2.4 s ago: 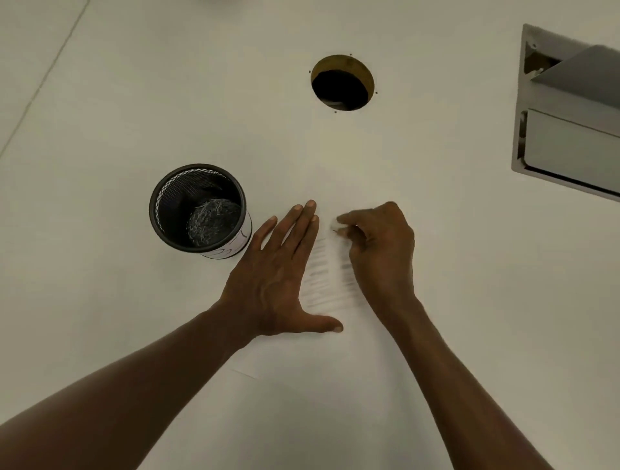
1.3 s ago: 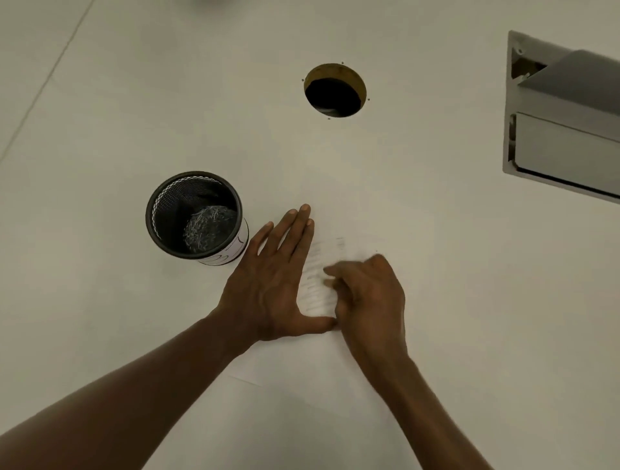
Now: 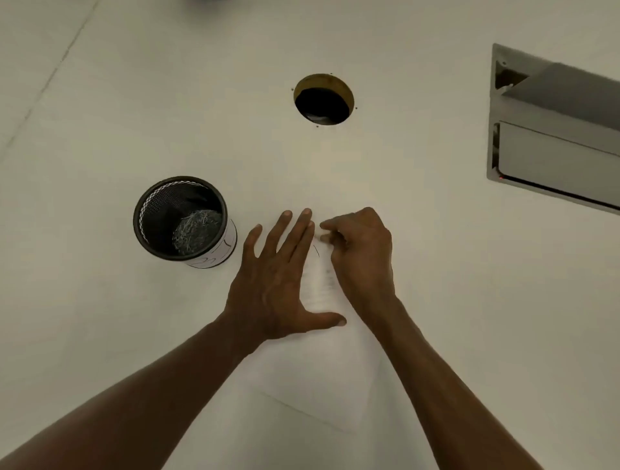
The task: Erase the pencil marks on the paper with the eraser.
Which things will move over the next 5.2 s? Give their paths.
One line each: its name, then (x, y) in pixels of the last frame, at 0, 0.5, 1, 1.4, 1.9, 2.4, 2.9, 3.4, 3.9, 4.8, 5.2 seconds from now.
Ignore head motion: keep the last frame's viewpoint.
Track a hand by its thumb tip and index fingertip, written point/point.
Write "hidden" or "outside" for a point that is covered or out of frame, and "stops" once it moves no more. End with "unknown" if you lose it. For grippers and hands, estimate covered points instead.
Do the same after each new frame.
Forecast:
small white eraser: (323, 232) (333, 262) (331, 246) (330, 287) (332, 253) (340, 302) (339, 299) (334, 279) (325, 277) (313, 278) (312, 265)
left hand: (345, 318)/(309, 227) (346, 315)/(307, 227) (347, 314)/(306, 226) (345, 312)/(305, 226) (346, 314)/(305, 224) (345, 314)/(304, 224) (336, 331)/(296, 234) stops
right hand: (339, 238)/(327, 231) (350, 269)/(335, 258) (351, 259)/(335, 246) (352, 300)/(334, 287) (352, 261)/(340, 249) (360, 307)/(345, 295) (356, 307)/(346, 297) (356, 290)/(342, 278) (345, 285)/(332, 273) (338, 285)/(320, 272) (334, 270)/(319, 260)

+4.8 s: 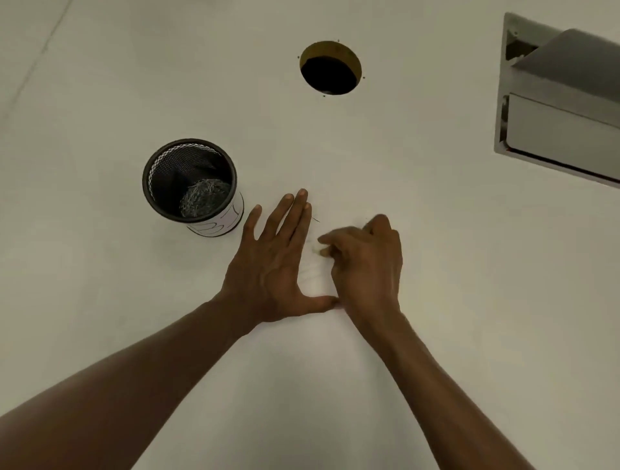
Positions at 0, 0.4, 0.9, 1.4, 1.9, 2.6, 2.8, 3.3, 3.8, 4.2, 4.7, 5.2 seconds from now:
small white eraser: (320, 247) (318, 235) (331, 287) (337, 212) (342, 239) (302, 222) (301, 268) (300, 228) (295, 246) (300, 210) (310, 283) (312, 243)
white sheet of paper: (320, 270) (320, 270) (320, 270) (318, 270) (323, 256) stops
left hand: (343, 297)/(305, 208) (343, 297)/(304, 209) (342, 296)/(304, 207) (342, 298)/(303, 206) (324, 290)/(285, 195) (320, 301)/(287, 203) (318, 296)/(286, 204) (319, 298)/(286, 205) (318, 292)/(286, 205) (320, 298)/(285, 204) stops
right hand: (344, 254)/(327, 241) (341, 240)/(326, 230) (351, 295)/(335, 282) (356, 217)/(343, 208) (351, 241)/(342, 242) (320, 228)/(306, 218) (314, 274)/(304, 267) (321, 235)/(310, 236) (308, 253)/(302, 247) (313, 216)/(307, 210) (319, 293)/(313, 286) (323, 251)/(318, 243)

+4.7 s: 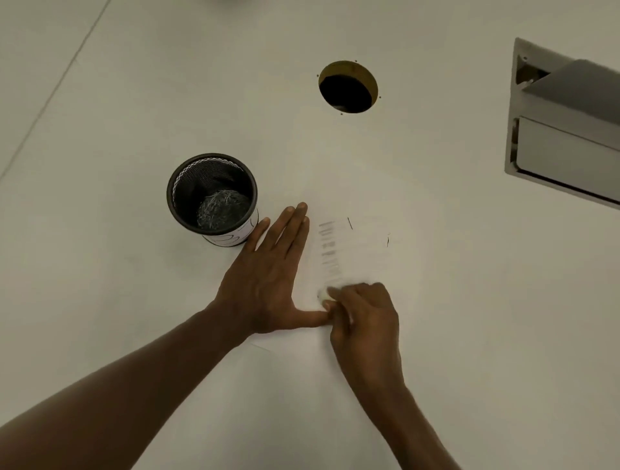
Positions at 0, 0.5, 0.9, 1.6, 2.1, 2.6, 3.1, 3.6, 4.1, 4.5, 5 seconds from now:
small white eraser: (325, 297) (328, 257) (325, 300) (378, 265) (389, 235) (391, 238) (392, 242) (403, 229) (406, 228) (369, 302) (323, 255)
left hand: (334, 310)/(302, 218) (335, 315)/(302, 218) (334, 312)/(303, 218) (337, 315)/(303, 217) (335, 308)/(302, 216) (334, 306)/(302, 216) (345, 296)/(315, 214) (344, 290)/(312, 219) (344, 291)/(310, 217) (350, 301)/(306, 215) (354, 302)/(305, 215)
right hand: (335, 308)/(329, 300) (339, 265)/(334, 257) (335, 304)/(329, 301) (377, 263)/(373, 258) (382, 231)/(386, 241) (361, 222)/(393, 260) (384, 239)/(374, 246) (384, 226)/(372, 227) (395, 228)/(380, 218) (347, 293)/(339, 282) (340, 258)/(331, 253)

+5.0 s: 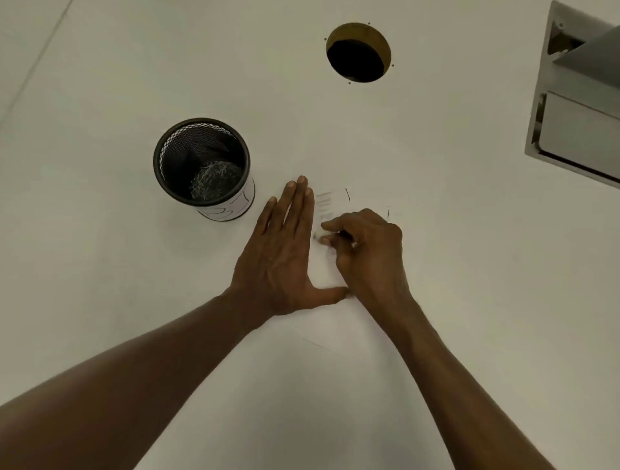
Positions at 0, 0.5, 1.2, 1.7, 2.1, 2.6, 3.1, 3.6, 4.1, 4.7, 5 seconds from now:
small white eraser: (321, 234) (339, 273) (340, 242) (326, 263) (330, 249) (329, 195) (332, 205) (325, 205) (330, 177) (342, 175) (335, 183)
right hand: (339, 238)/(329, 232) (356, 282)/(345, 274) (363, 252)/(348, 240) (348, 270)/(335, 262) (351, 258)/(336, 245) (346, 201)/(338, 198) (348, 211)/(339, 205) (342, 213)/(332, 204) (346, 185)/(337, 176) (354, 182)/(346, 180) (345, 184)/(340, 186)

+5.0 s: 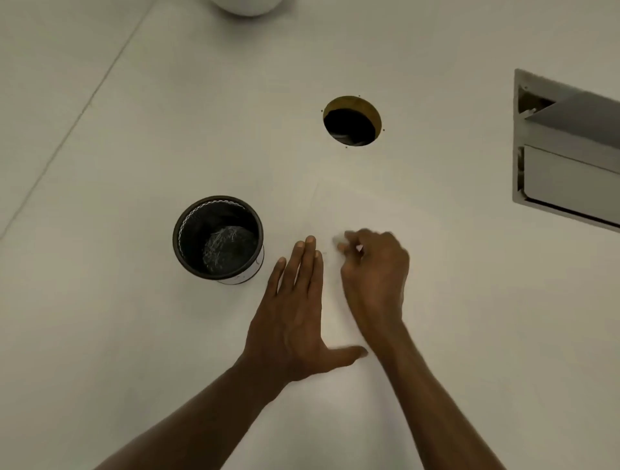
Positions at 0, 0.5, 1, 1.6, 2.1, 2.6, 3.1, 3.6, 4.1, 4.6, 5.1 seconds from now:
small white eraser: (340, 241) (343, 248) (353, 261) (350, 270) (346, 279) (348, 247) (346, 260) (380, 291) (389, 295) (384, 282) (400, 285)
white sheet of paper: (347, 303) (346, 304) (347, 308) (359, 310) (357, 308) (356, 306) (354, 306) (354, 309) stops
left hand: (365, 346)/(317, 252) (367, 346)/(317, 251) (357, 327)/(312, 247) (347, 326)/(319, 252) (346, 327)/(317, 252) (347, 325)/(317, 250) (346, 324)/(316, 251) (344, 323)/(313, 250) (340, 317)/(313, 250) stops
right hand: (349, 242)/(345, 244) (364, 261)/(353, 251) (370, 271)/(356, 266) (359, 274)/(345, 265) (358, 293)/(344, 280) (362, 255)/(350, 245) (356, 267)/(344, 255) (375, 291)/(370, 277) (378, 285)/(377, 289) (372, 256)/(395, 289) (390, 281)/(369, 282)

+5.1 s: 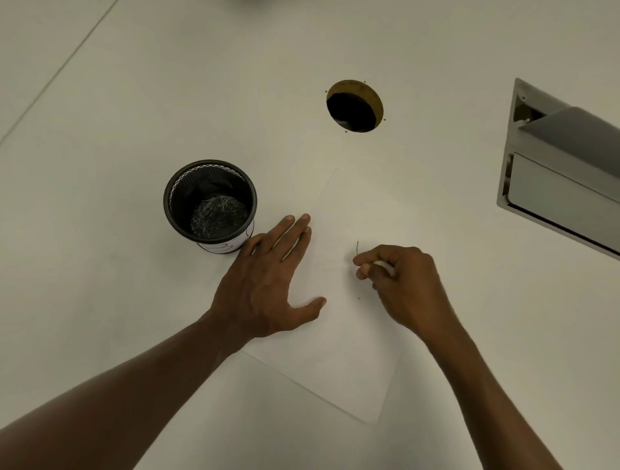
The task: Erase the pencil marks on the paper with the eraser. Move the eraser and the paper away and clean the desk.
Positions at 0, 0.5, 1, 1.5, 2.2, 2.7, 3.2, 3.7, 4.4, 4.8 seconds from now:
small white eraser: (385, 266) (367, 263) (356, 277) (453, 314) (456, 318) (456, 318) (456, 318) hidden hidden hidden
white sheet of paper: (336, 292) (335, 293) (335, 294) (333, 303) (328, 317) (340, 327) (333, 327) (307, 309) (409, 280) (367, 291)
left hand: (322, 293)/(303, 229) (320, 294)/(303, 229) (319, 296)/(304, 232) (313, 311)/(286, 257) (294, 351)/(279, 304) (298, 348)/(284, 303) (306, 350)/(282, 307) (277, 352)/(257, 316) (155, 369)/(140, 342) (149, 351)/(126, 326)
right hand: (374, 265)/(354, 264) (339, 253)/(339, 261) (327, 250)/(335, 282) (444, 317)/(434, 299) (363, 337)/(391, 338) (365, 333)/(400, 318) (403, 311)/(407, 304) (379, 291)/(361, 285) (471, 244)/(505, 263) (425, 292)/(445, 308)

